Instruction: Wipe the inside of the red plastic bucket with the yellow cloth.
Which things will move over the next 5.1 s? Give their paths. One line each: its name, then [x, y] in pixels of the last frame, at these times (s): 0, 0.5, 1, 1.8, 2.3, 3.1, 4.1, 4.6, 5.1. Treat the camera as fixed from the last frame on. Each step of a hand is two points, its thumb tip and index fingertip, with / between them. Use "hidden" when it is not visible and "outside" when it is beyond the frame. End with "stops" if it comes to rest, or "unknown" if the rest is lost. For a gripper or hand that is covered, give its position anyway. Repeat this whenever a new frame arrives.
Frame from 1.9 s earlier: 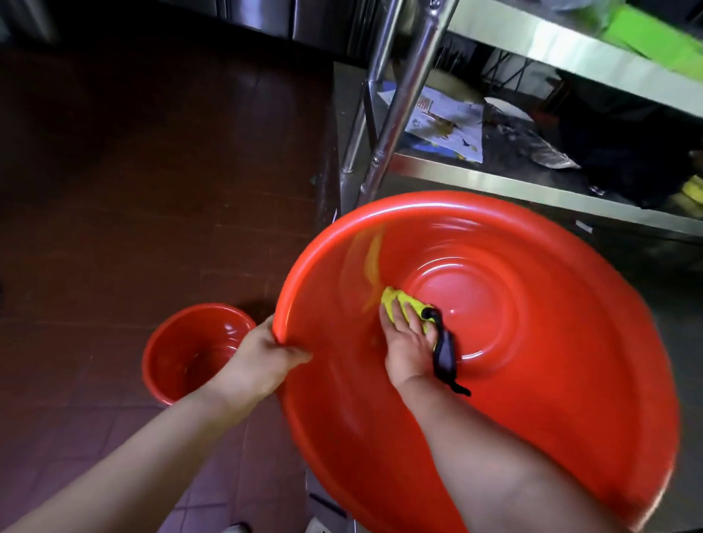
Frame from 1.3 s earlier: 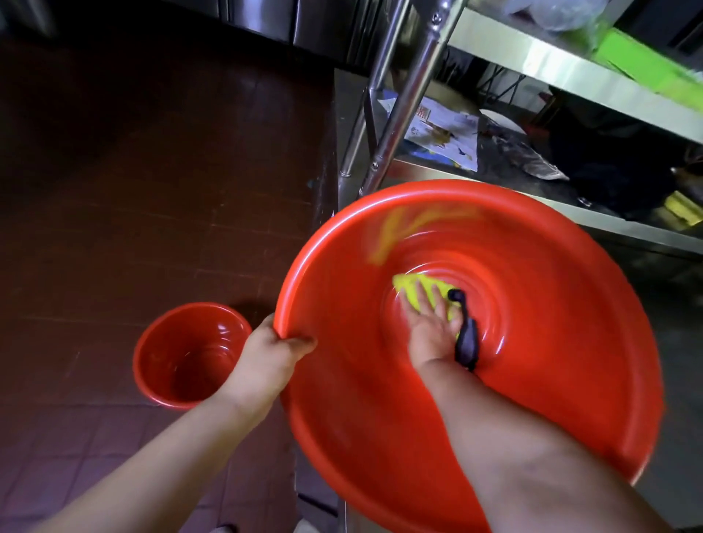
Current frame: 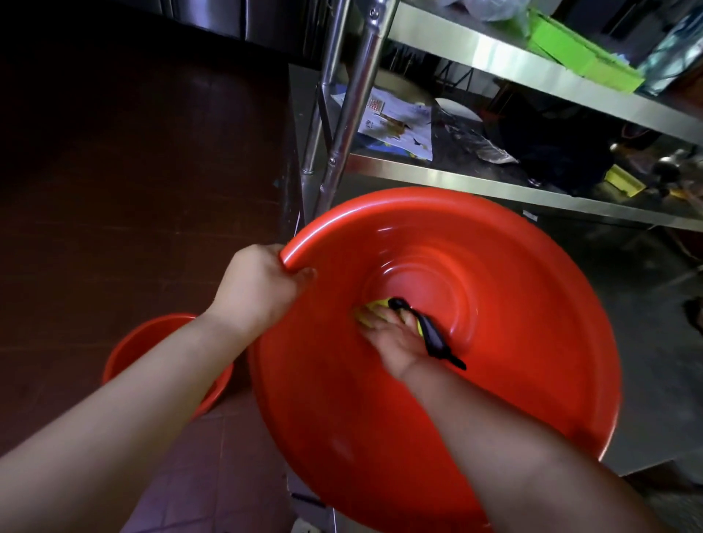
large red plastic bucket: [434, 352] [426, 345] [423, 344] [420, 356] [424, 352] [441, 350] [421, 354] [450, 364] [425, 354]
yellow cloth with black trim: [404, 316] [421, 311] [401, 277] [381, 361] [456, 140] [475, 190] [470, 174] [455, 187] [509, 219]
left hand: [313, 267]/[304, 272] [284, 296]/[274, 308] [280, 306]/[274, 317] [280, 305]/[273, 318] [296, 276]/[292, 284] [319, 273]/[314, 283] [358, 218]/[338, 226] [386, 232]/[367, 238] [349, 239]/[325, 204]
right hand: [373, 336]/[350, 315] [403, 337]/[400, 297] [388, 290]/[366, 259] [374, 336]/[388, 318] [404, 227]/[429, 114] [456, 209]/[481, 148] [487, 217]/[486, 161] [455, 234]/[470, 161] [500, 228]/[529, 173]

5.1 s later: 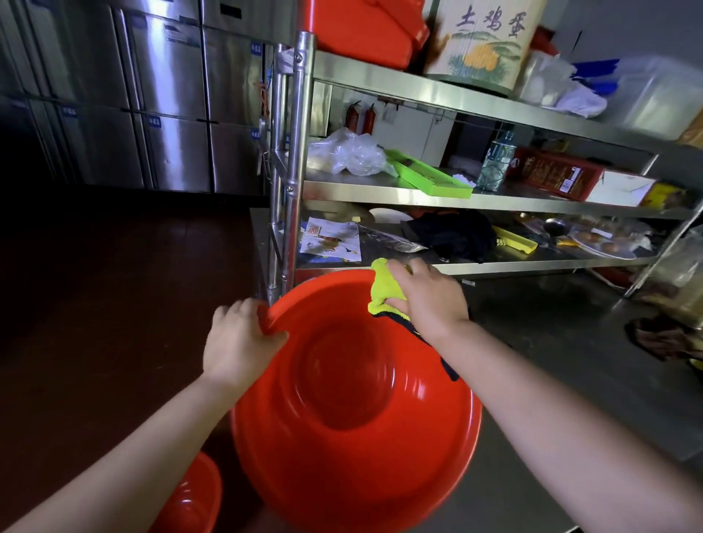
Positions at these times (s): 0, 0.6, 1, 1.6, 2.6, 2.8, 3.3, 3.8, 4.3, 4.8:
large red plastic bucket: [355, 401] [350, 394] [363, 399] [366, 394] [356, 393] [343, 388] [373, 404] [368, 395] [353, 391] [383, 404]
yellow cloth with black trim: [390, 293] [384, 284] [406, 298] [415, 290] [427, 309] [432, 328] [408, 298] [404, 285] [423, 307] [476, 331]
left hand: [284, 329]/[266, 310] [294, 318]/[291, 322] [304, 336]/[293, 327] [316, 317]/[311, 323] [314, 305]/[310, 291] [292, 308]/[284, 294] [332, 316]/[317, 310] [327, 301]/[324, 299] [292, 317]/[290, 319] [314, 343]/[312, 349]
right hand: [386, 300]/[392, 263] [385, 308]/[394, 268] [403, 308]/[406, 269] [416, 322]/[425, 279] [424, 317]/[439, 281] [429, 334]/[450, 304] [408, 305]/[407, 265] [406, 302]/[410, 263] [426, 327]/[434, 285] [477, 338]/[490, 296]

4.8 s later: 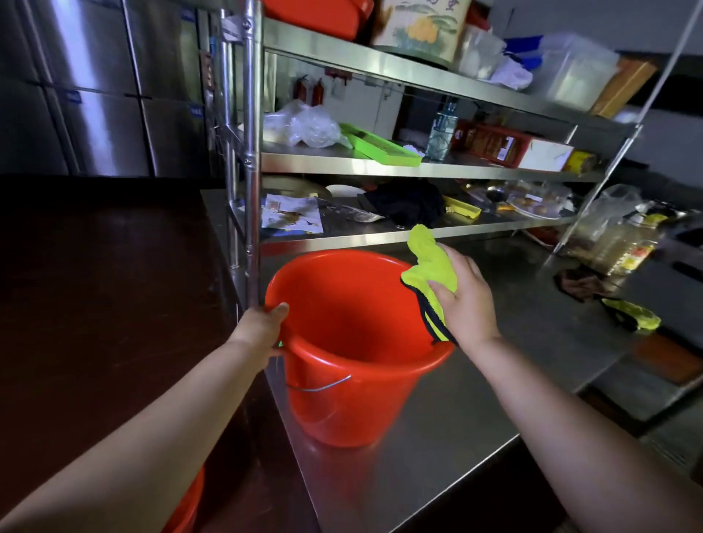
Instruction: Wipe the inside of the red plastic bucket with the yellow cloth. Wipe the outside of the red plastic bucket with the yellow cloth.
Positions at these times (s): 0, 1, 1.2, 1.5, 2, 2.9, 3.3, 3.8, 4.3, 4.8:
large red plastic bucket: [354, 352] [413, 389] [409, 406] [402, 406] [397, 412] [410, 416] [410, 416] [413, 410] [399, 405] [402, 403]
yellow cloth with black trim: [428, 275] [491, 313] [449, 318] [428, 326] [408, 352] [484, 376] [463, 379] [436, 390] [435, 386] [422, 373]
left hand: [287, 302]/[285, 309] [387, 290]/[386, 289] [398, 312]/[399, 309] [381, 309]/[371, 298] [354, 313]/[365, 314] [449, 363]/[447, 349] [429, 337]/[430, 338] [376, 338]/[363, 327] [360, 300]/[364, 299] [353, 299]/[359, 303]
right hand: [429, 280]/[438, 244] [486, 327]/[496, 280] [452, 334]/[438, 291] [434, 360]/[405, 324] [404, 393]/[390, 362] [475, 342]/[454, 355] [469, 364]/[459, 327] [426, 393]/[400, 372] [414, 420]/[382, 388] [402, 405]/[373, 380]

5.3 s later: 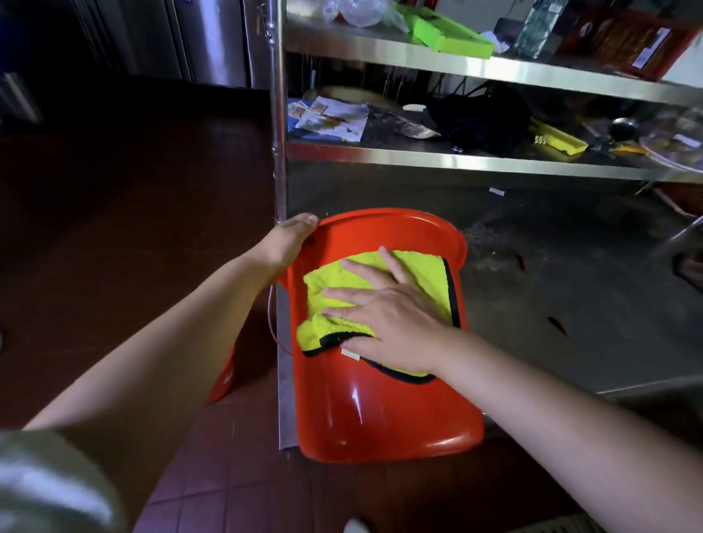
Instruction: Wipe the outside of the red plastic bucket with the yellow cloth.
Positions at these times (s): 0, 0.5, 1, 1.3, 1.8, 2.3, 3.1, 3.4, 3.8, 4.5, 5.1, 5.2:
large red plastic bucket: [381, 339] [376, 333] [390, 333] [380, 329] [383, 319] [382, 314] [369, 316] [374, 317] [363, 309] [354, 318] [343, 307] [341, 308]
yellow cloth with black trim: [376, 308] [389, 390] [378, 254] [399, 335] [404, 343] [384, 252] [371, 233] [381, 243] [393, 367] [366, 234] [366, 356] [359, 325]
left hand: [316, 218]/[322, 233] [337, 211]/[344, 219] [326, 218]/[333, 229] [308, 228]/[319, 239] [347, 201]/[341, 198] [334, 199]/[341, 207] [295, 207]/[315, 217] [334, 195]/[343, 204] [315, 200]/[326, 208] [307, 196]/[315, 198] [315, 193]/[327, 199] [309, 192]/[318, 195]
right hand: [338, 340]/[322, 311] [382, 435]/[338, 406] [350, 273]/[327, 248] [396, 369]/[357, 347] [399, 376]/[357, 356] [363, 272]/[345, 253] [358, 250]/[339, 228] [357, 258]/[343, 228] [400, 402]/[353, 369] [350, 247]/[335, 221] [376, 387]/[330, 362] [364, 350]/[323, 324]

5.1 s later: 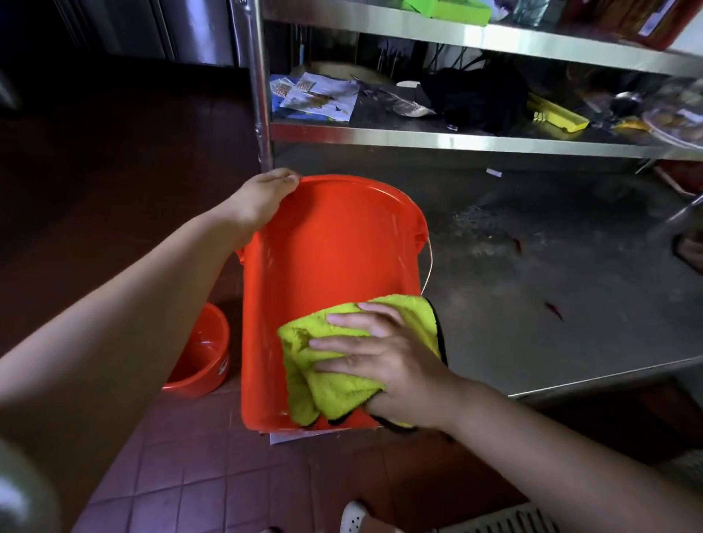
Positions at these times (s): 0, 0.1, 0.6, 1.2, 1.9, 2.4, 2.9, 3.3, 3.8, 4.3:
large red plastic bucket: [333, 299] [330, 300] [327, 324] [331, 324] [342, 298] [331, 293] [331, 299] [324, 293] [325, 310] [349, 327]
yellow cloth with black trim: [354, 355] [346, 321] [337, 245] [349, 377] [344, 227] [336, 372] [335, 212] [345, 345] [339, 259] [364, 259]
left hand: [297, 178]/[311, 185] [291, 177]/[301, 180] [270, 195]/[279, 205] [338, 183]/[337, 195] [289, 174]/[299, 185] [294, 173]/[307, 171] [293, 167]/[301, 169] [269, 174]/[281, 185] [261, 177]/[273, 192] [321, 189]/[327, 195]
right hand: [364, 387]/[315, 362] [352, 348]/[307, 322] [325, 269]/[295, 239] [351, 410]/[303, 378] [323, 255]/[303, 226] [314, 431]/[286, 391] [333, 228]/[315, 198] [354, 375]/[306, 348] [361, 279]/[317, 253] [361, 277]/[326, 245]

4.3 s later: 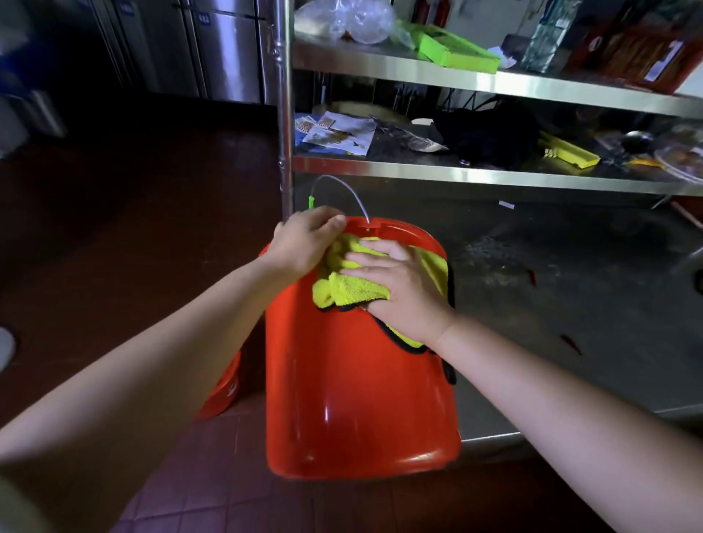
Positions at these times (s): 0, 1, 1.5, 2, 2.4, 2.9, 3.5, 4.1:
large red plastic bucket: [360, 349] [342, 343] [339, 335] [334, 342] [335, 328] [325, 326] [356, 337] [331, 330]
yellow cloth with black trim: [377, 284] [353, 273] [353, 374] [352, 286] [347, 299] [336, 354] [375, 286] [348, 329]
left hand: [339, 217]/[343, 222] [292, 220]/[303, 226] [332, 201]/[331, 205] [317, 204]/[318, 217] [290, 204]/[296, 218] [267, 213]/[281, 229] [335, 216]/[338, 226] [281, 214]/[288, 219]
right hand: [374, 301]/[342, 269] [337, 296]/[319, 267] [339, 414]/[305, 379] [364, 305]/[325, 282] [319, 340]/[310, 302] [335, 374]/[301, 362] [373, 310]/[341, 277] [351, 345]/[318, 330]

